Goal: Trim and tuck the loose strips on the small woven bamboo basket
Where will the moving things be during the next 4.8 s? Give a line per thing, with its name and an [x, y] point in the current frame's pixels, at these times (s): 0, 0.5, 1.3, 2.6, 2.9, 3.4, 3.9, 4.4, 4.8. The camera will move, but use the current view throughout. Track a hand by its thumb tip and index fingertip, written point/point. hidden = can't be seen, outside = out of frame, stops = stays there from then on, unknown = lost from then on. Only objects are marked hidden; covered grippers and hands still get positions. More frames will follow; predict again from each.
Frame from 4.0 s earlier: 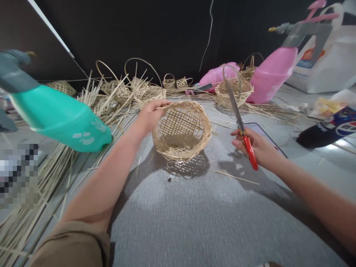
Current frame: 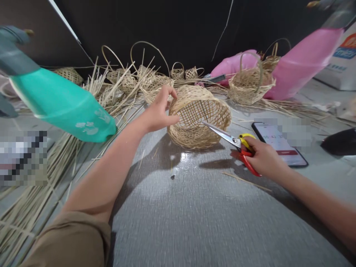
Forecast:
small woven bamboo basket: [198, 117] [199, 122] [190, 123] [182, 133] [180, 137] stops
scissors with red and yellow handles: [239, 145] [229, 148] [229, 152] [230, 151] [225, 155] [226, 151] [222, 148] [235, 149] [236, 152]
left hand: [177, 119]/[180, 95] [205, 120]/[202, 109] [188, 137]/[201, 94] [187, 149]/[201, 117] [188, 151]/[200, 120] [187, 157]/[201, 122] [187, 155]/[201, 120] stops
right hand: [229, 151]/[247, 153] [229, 154]/[236, 154] [228, 159]/[230, 151] [233, 155]/[239, 158] [226, 159]/[234, 162] [228, 157]/[238, 148] [221, 153]/[232, 147] [237, 154]/[243, 143] [240, 157]/[248, 148]

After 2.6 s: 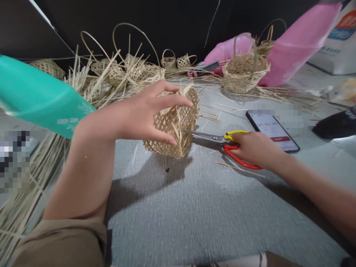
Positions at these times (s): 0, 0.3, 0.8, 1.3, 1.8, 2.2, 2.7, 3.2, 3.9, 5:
small woven bamboo basket: [172, 125] [170, 129] [172, 128] [170, 128] [170, 128] [169, 128] [166, 122] [167, 113] [168, 106] [186, 122]
scissors with red and yellow handles: [224, 141] [219, 145] [220, 141] [216, 138] [228, 139] [230, 142] [233, 138] [226, 136] [226, 143] [216, 150]
left hand: [178, 141]/[191, 106] [179, 143]/[191, 109] [178, 149]/[192, 112] [177, 147]/[191, 109] [176, 145]/[192, 110] [176, 145]/[191, 110] [168, 131]/[181, 98] unknown
right hand: [227, 145]/[234, 147] [220, 149]/[228, 152] [222, 147]/[232, 138] [216, 144]/[226, 137] [231, 143]/[237, 132] [234, 147]/[242, 137] [236, 143]/[242, 130] [229, 141]/[232, 134] [230, 151]/[229, 144] [204, 107]/[192, 86]

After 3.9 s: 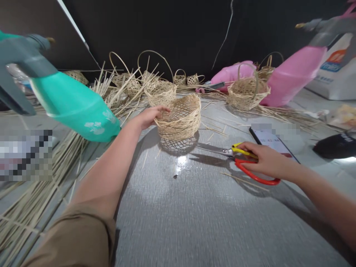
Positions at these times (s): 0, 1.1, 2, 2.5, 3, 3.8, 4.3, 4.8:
small woven bamboo basket: [179, 117] [195, 132] [191, 140] [192, 136] [191, 130] [191, 132] [187, 130] [192, 115]
scissors with red and yellow handles: [233, 154] [223, 159] stops
left hand: [160, 120]/[171, 113] [180, 117]/[179, 106] [176, 129]/[187, 117] [175, 123]/[184, 112] [176, 118]/[180, 105] [176, 122]/[180, 111] [174, 110]/[175, 102] [172, 107]/[175, 100]
right hand: [236, 162]/[234, 156] [213, 121]/[203, 102] [203, 125]/[194, 117] [206, 120]/[199, 105] unknown

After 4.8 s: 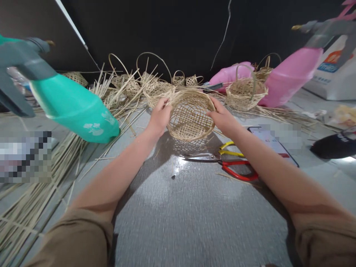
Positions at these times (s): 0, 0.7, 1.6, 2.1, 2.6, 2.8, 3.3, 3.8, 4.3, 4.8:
small woven bamboo basket: [190, 116] [190, 129] [190, 113] [190, 109] [190, 126] [191, 127] [191, 127] [195, 123] [188, 118] [181, 117]
left hand: [171, 108]/[173, 101] [171, 121]/[178, 109] [177, 110]/[177, 93] [180, 111]/[177, 95] [174, 110]/[175, 103] [173, 120]/[178, 104] [173, 122]/[176, 106] [171, 101]/[177, 99] [164, 98]/[175, 104] [160, 99]/[170, 102]
right hand: [206, 114]/[202, 97] [206, 122]/[196, 110] [207, 113]/[209, 86] [204, 115]/[209, 91] [207, 111]/[201, 105] [207, 120]/[199, 108] [205, 118]/[204, 106] [219, 102]/[202, 113] [204, 118]/[201, 104] [196, 133]/[206, 103]

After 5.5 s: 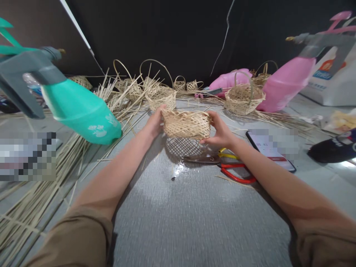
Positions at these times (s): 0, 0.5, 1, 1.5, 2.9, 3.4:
small woven bamboo basket: [186, 124] [185, 128] [191, 133] [190, 132] [184, 138] [189, 138]
left hand: [167, 103]/[173, 106] [174, 106]/[159, 118] [183, 110]/[182, 122] [174, 126]/[181, 117] unknown
right hand: [199, 146]/[200, 114] [203, 144]/[197, 114] [197, 127]/[211, 130] [203, 127]/[203, 119] [202, 126]/[200, 126] [202, 119]/[202, 122]

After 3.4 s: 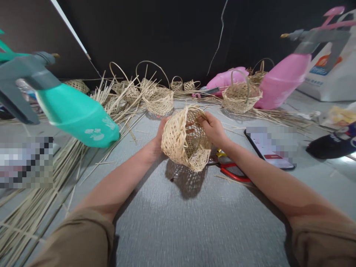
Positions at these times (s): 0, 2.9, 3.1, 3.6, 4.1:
small woven bamboo basket: [186, 139] [190, 130] [191, 130] [184, 121] [187, 127]
right hand: [199, 119]/[199, 123] [206, 113]/[197, 117] [205, 113]/[200, 119] [213, 109]/[206, 109] [201, 119]/[200, 112]

